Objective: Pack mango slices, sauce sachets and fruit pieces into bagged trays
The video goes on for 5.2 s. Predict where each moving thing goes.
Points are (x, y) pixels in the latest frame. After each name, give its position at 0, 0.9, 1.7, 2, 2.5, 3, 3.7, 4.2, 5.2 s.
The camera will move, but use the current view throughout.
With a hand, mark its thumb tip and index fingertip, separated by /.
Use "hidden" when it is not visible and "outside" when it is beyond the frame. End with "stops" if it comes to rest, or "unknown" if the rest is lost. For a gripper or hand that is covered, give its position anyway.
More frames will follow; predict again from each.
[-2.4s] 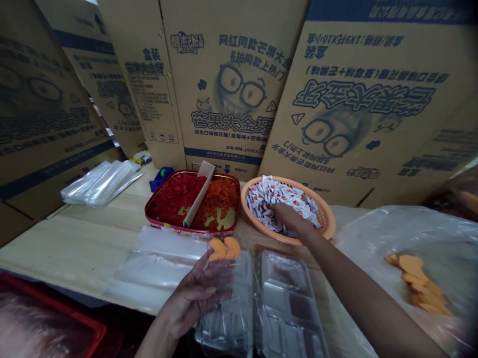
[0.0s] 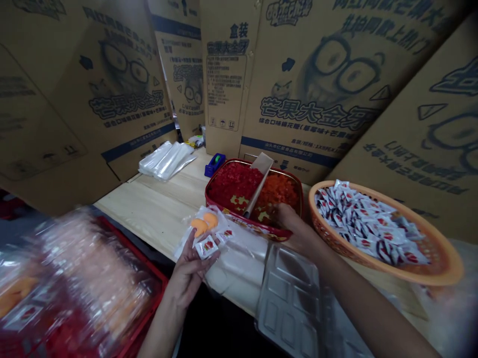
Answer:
clear plastic compartment tray: (214, 245) (218, 242) (216, 241) (212, 244) (211, 246) (208, 246) (209, 253) (224, 270) (228, 285)
white sauce sachet: (207, 246) (207, 241) (206, 241) (204, 241) (202, 243) (197, 243) (198, 252) (211, 263) (217, 277)
white sauce sachet: (226, 234) (225, 228) (224, 228) (222, 228) (221, 229) (215, 230) (218, 239) (233, 252) (241, 268)
orange fruit pieces: hidden (238, 248) hidden hidden (225, 254) (228, 248) (230, 260) (246, 279) (254, 300)
orange fruit pieces: hidden hidden (237, 256) (217, 269) (215, 269) (209, 270) (209, 281) (220, 299) (224, 320)
left hand: (208, 260)/(197, 228) (209, 256)/(196, 224) (210, 255)/(196, 224) (208, 257)/(195, 226) (205, 259)/(193, 227) (198, 257)/(186, 228) (199, 268)/(189, 233) (210, 282)/(202, 244) (213, 301)/(207, 253)

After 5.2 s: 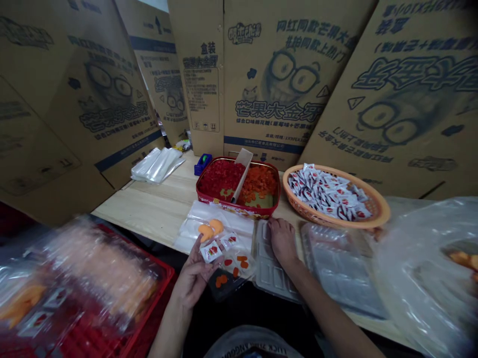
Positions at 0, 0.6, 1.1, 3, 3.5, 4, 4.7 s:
clear plastic compartment tray: (222, 255) (227, 257) (236, 269) (287, 272) (309, 233) (329, 197) (305, 216)
clear plastic tray lid: (278, 259) (279, 256) (238, 262) (286, 272) (309, 235) (332, 197) (307, 217)
clear plastic bag: hidden hidden hidden (222, 234) (270, 255) (278, 257) (283, 264)
white sauce sachet: (212, 251) (214, 251) (226, 262) (276, 270) (300, 227) (323, 186) (292, 216)
white sauce sachet: (231, 241) (233, 244) hidden (302, 268) (321, 240) (339, 213) (318, 229)
orange fruit pieces: (221, 280) (221, 282) (232, 297) hidden hidden hidden hidden
left hand: (210, 267)/(202, 235) (210, 262)/(206, 235) (217, 254)/(221, 238) (247, 243)/(244, 244) (259, 241)/(261, 248) (259, 259)/(249, 258) (253, 254)/(249, 258)
right hand: (271, 225)/(269, 220) (270, 212)/(269, 221) (214, 222)/(217, 218) (293, 250)/(292, 241) unknown

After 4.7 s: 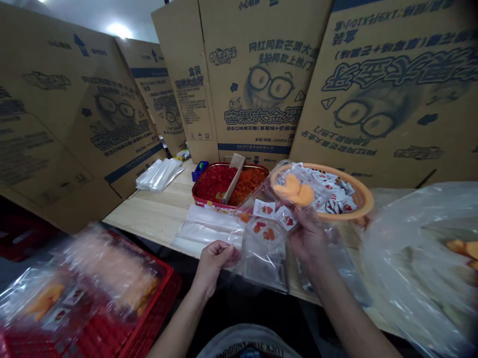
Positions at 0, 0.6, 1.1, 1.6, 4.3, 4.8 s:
clear plastic compartment tray: (276, 209) (272, 221) (256, 234) (238, 261) hidden hidden
clear plastic tray lid: (276, 209) (272, 221) (256, 234) (238, 261) hidden hidden
clear plastic bag: (261, 254) (257, 255) (251, 257) (233, 283) hidden hidden
white sauce sachet: (265, 210) (263, 221) (247, 233) (228, 261) hidden hidden
white sauce sachet: (287, 219) (283, 227) (265, 239) (251, 262) hidden hidden
left hand: (234, 246)/(233, 250) (233, 246)/(234, 244) (230, 239)/(231, 245) (223, 239)/(225, 240) (269, 295)/(279, 277) (316, 310)/(335, 302)
right hand: (296, 208)/(299, 201) (288, 213)/(289, 206) (268, 224)/(265, 216) (250, 238)/(251, 211) (315, 234)/(308, 232) (321, 233)/(312, 228)

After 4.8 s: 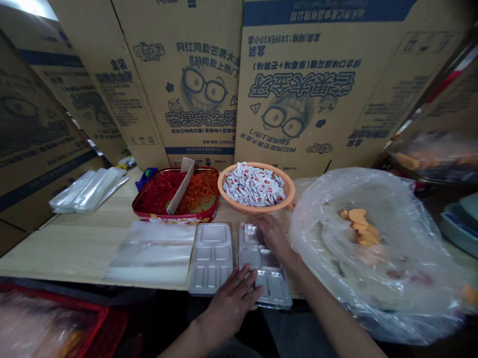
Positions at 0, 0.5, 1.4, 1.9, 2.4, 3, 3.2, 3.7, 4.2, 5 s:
clear plastic compartment tray: (264, 265) (259, 258) (260, 262) (259, 259) (263, 262) (263, 264) (270, 268) (287, 272) (303, 275) (288, 270)
white sauce sachet: hidden hidden (267, 193) (254, 253) (257, 254) (254, 255) (262, 257) (277, 261) (290, 263) (276, 263)
white sauce sachet: hidden hidden hidden (262, 240) (270, 247) (279, 255) (288, 260) (304, 263) (313, 259) (303, 263)
orange mango slice: hidden hidden hidden hidden hidden hidden hidden (356, 212) (290, 231) (274, 236)
left hand: (252, 304)/(266, 290) (252, 259)/(239, 238) (254, 259)/(249, 244) (259, 263)/(257, 241) (261, 262)/(256, 242) (258, 264)/(251, 242) (265, 267)/(256, 243) (282, 271)/(271, 247) (301, 275)/(282, 245) (280, 276)/(273, 249)
right hand: (259, 225)/(253, 223) (263, 214)/(255, 210) (263, 197)/(261, 190) (262, 247)/(251, 244) unknown

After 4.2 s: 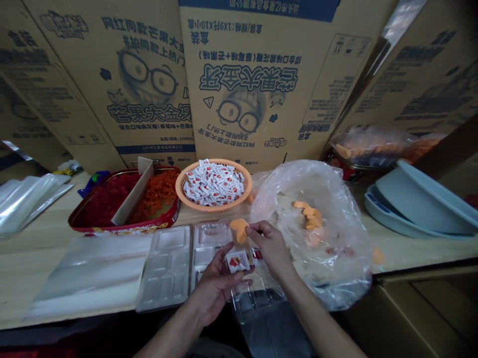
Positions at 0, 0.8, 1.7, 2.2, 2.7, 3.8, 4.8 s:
clear plastic compartment tray: (250, 271) (236, 268) (162, 275) (100, 286) (83, 277) (71, 278) (59, 282)
white sauce sachet: (238, 262) (223, 264) (150, 276) (86, 291) (70, 282) (52, 289) (43, 290)
white sauce sachet: (258, 255) (248, 260) (173, 264) (115, 270) (96, 261) (82, 263) (69, 266)
orange mango slice: (239, 230) (224, 236) (150, 247) (90, 261) (66, 259) (46, 268) (31, 273)
orange mango slice: hidden hidden (169, 236) (109, 248) (85, 246) (68, 251) (53, 256)
left hand: (243, 274)/(234, 244) (224, 279)/(224, 249) (144, 291)/(151, 259) (80, 300)/(93, 274) (63, 291)/(73, 270) (47, 294)/(55, 275) (43, 295)/(49, 277)

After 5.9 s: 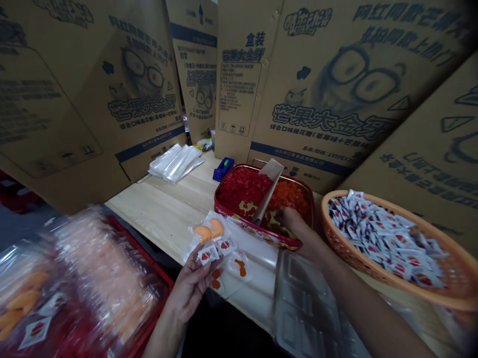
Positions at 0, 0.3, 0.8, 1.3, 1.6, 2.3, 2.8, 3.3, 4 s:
clear plastic compartment tray: (219, 255) (220, 254) (217, 256) (222, 261) (235, 274) (246, 285) (237, 288) (235, 290) (247, 303)
clear plastic tray lid: (306, 306) (306, 306) (306, 306) (306, 306) (306, 306) (306, 306) (304, 312) (304, 311) (250, 299)
white sauce sachet: (208, 256) (208, 256) (205, 257) (210, 261) (221, 272) (228, 282) (220, 287) (220, 289) (231, 295)
white sauce sachet: (226, 246) (226, 245) (224, 247) (228, 251) (241, 263) (251, 273) (244, 277) (242, 279) (257, 292)
orange mango slice: (203, 234) (203, 233) (200, 235) (205, 238) (217, 246) (226, 254) (219, 258) (217, 260) (232, 262)
orange mango slice: (217, 228) (217, 227) (214, 229) (219, 233) (232, 240) (242, 248) (235, 252) (234, 254) (249, 262)
orange fruit pieces: (241, 267) (241, 267) (239, 270) (245, 275) (253, 299) (270, 306) (262, 310) (261, 313) hidden
orange fruit pieces: (216, 278) (216, 279) (213, 281) (218, 287) (229, 299) (237, 316) (230, 321) (229, 323) hidden
left hand: (212, 265)/(204, 243) (211, 264)/(203, 242) (208, 266)/(201, 242) (213, 272)/(207, 246) (225, 284)/(218, 252) (233, 297)/(225, 262) (225, 302)/(218, 265) (225, 306)/(217, 268) (222, 295)/(229, 271)
right hand: (278, 215)/(275, 215) (250, 198)/(247, 199) (232, 208)/(234, 205) (239, 257)/(240, 260) (255, 289)/(245, 279) (309, 267)/(303, 258) (296, 262)/(295, 256) (305, 264)/(297, 257) (248, 245)/(251, 251)

